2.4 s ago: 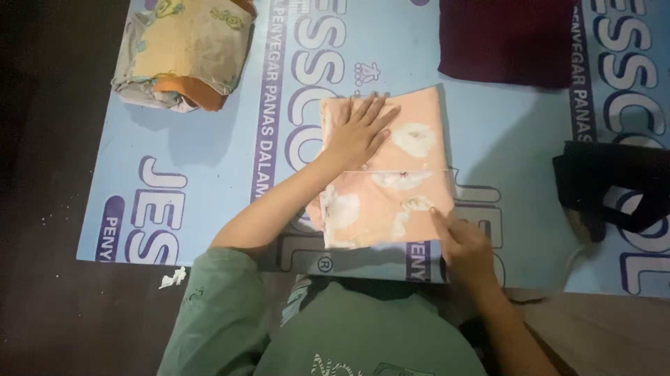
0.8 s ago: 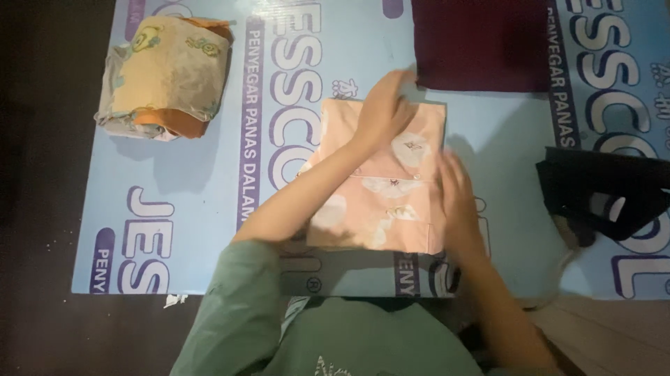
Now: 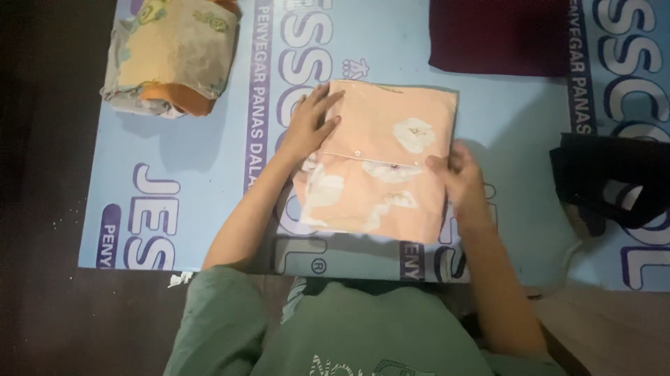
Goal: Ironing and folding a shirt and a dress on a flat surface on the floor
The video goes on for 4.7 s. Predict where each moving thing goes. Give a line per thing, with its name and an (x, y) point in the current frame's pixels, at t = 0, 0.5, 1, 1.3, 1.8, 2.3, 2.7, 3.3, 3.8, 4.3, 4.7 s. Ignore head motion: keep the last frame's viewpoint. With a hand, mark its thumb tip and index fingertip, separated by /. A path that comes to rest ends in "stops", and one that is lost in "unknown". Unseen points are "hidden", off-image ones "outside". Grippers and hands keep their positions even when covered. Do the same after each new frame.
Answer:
peach floral shirt: (381, 161) (436, 108) (389, 148) (387, 149) (388, 167) stops
left hand: (341, 120)/(343, 94) (268, 84)/(293, 74) (300, 105)/(302, 109) (319, 169)/(314, 152) (336, 152)/(315, 133) (426, 85)/(415, 87) (424, 79)/(423, 74) (328, 107)/(316, 113) (319, 99)/(312, 114) (347, 115)/(341, 99) (396, 147)/(391, 114)
right hand: (423, 162)/(452, 142) (444, 105)/(460, 45) (375, 218)/(353, 195) (442, 196)/(455, 186) (447, 166)/(458, 163) (453, 125)/(458, 132) (441, 113)/(448, 106) (446, 96)/(452, 94) (373, 110)/(381, 108) (425, 122)/(438, 96) (418, 217)/(422, 188)

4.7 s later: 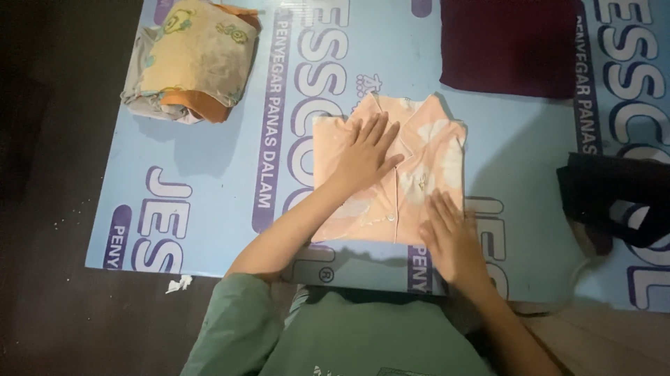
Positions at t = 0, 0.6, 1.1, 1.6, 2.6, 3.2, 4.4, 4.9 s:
black corded iron: (618, 196) (618, 196) (618, 196) (618, 196) (618, 196) (609, 191) (436, 162) (440, 194)
left hand: (403, 157)/(399, 125) (406, 96)/(407, 96) (419, 120)/(427, 94) (463, 111)/(472, 104) (424, 79)/(442, 68) (336, 125)/(330, 123) (341, 208)/(403, 195) unknown
right hand: (423, 227)/(427, 198) (467, 129)/(463, 129) (456, 143)/(460, 148) (461, 206)/(468, 216) (505, 227)/(526, 227) (612, 216)/(625, 210) (441, 120)/(440, 154) (506, 192)/(497, 163)

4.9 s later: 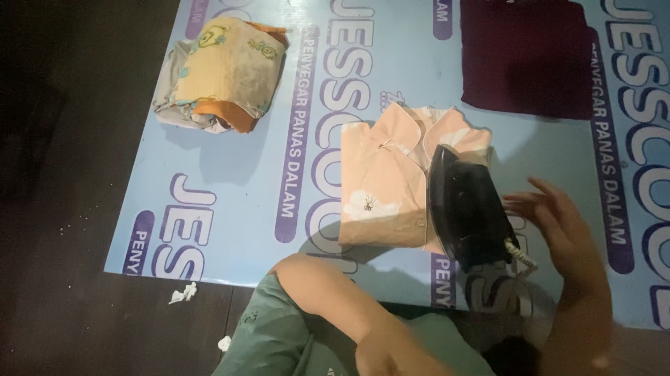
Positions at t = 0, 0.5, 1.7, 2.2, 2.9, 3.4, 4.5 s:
black corded iron: (467, 209) (460, 208) (462, 181) (474, 196) (458, 178) (465, 202) (463, 213)
right hand: (536, 209)/(526, 180) (468, 248)/(481, 196) (484, 187)/(488, 165) (509, 205)/(509, 187) (488, 183)/(488, 164) (498, 214)/(496, 196) (497, 228)/(494, 210)

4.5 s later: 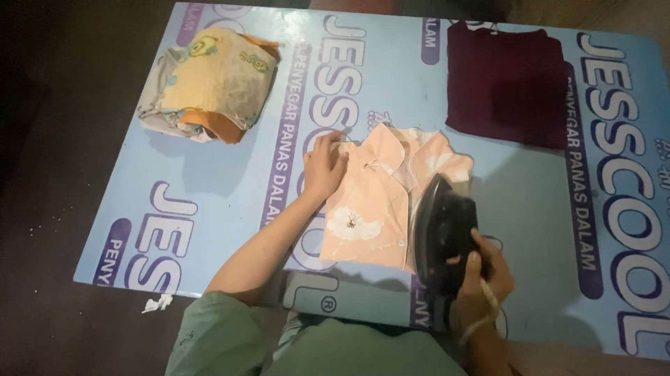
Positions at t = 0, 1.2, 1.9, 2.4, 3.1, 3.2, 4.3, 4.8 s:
black corded iron: (444, 235) (453, 241) (446, 230) (444, 240) (445, 245) (444, 239) (362, 189) (348, 190)
left hand: (347, 156)/(341, 136) (346, 153)/(344, 135) (344, 152)/(340, 134) (342, 152)/(339, 134) (341, 153)/(339, 136) (342, 153)/(339, 136) (318, 138)/(294, 117) (313, 135)/(293, 118)
right hand: (475, 251)/(473, 233) (485, 256)/(484, 237) (476, 248)/(476, 229) (473, 252)/(471, 234) (475, 259)/(472, 241) (477, 254)/(471, 237) (356, 199)/(359, 177) (348, 198)/(350, 181)

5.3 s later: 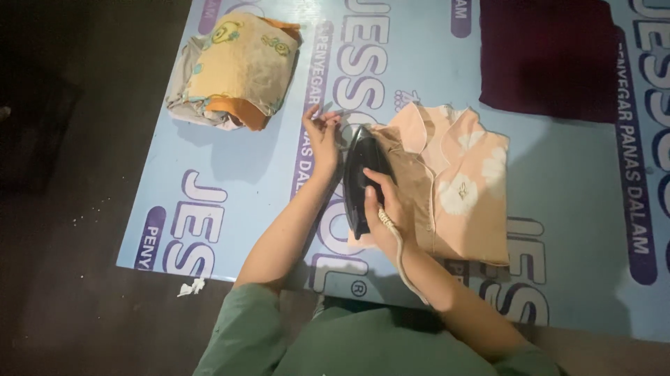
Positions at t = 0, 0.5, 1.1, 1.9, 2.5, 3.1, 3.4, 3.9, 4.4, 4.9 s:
black corded iron: (367, 180) (378, 180) (388, 178) (404, 189) (407, 186) (396, 190) (391, 191) (386, 213) (387, 211) (387, 203)
left hand: (330, 121)/(315, 106) (330, 121)/(316, 107) (332, 121)/(320, 106) (339, 122)/(323, 107) stops
right hand: (369, 191)/(365, 173) (352, 219)/(361, 182) (351, 210)/(369, 179) (359, 232)/(376, 204) (368, 223)/(386, 197) (370, 229)/(379, 202) (368, 230)/(376, 201) (370, 260)/(372, 233) (374, 258)/(375, 231) (377, 246)/(377, 219)

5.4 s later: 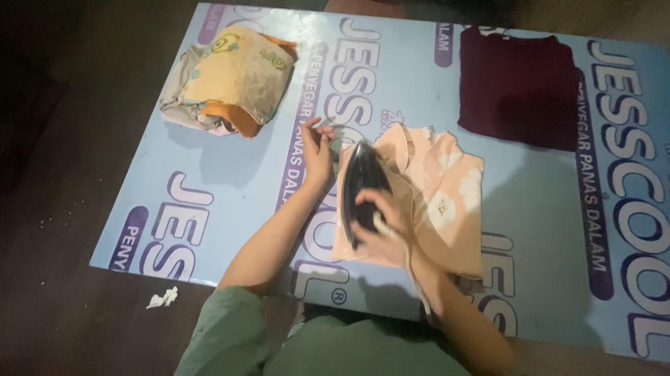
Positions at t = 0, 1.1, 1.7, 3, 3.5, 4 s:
black corded iron: (365, 194) (396, 186) (384, 184) (366, 187) (476, 239) (462, 231)
left hand: (323, 135)/(318, 119) (354, 151)/(354, 145) (350, 150)/(347, 133) (332, 136)/(330, 122) (399, 191)/(405, 168) (408, 211)/(412, 179)
right hand: (353, 229)/(357, 204) (356, 210)/(374, 183) (350, 210)/(364, 182) (352, 219)/(356, 182) (473, 270)/(483, 244) (470, 266)/(479, 244)

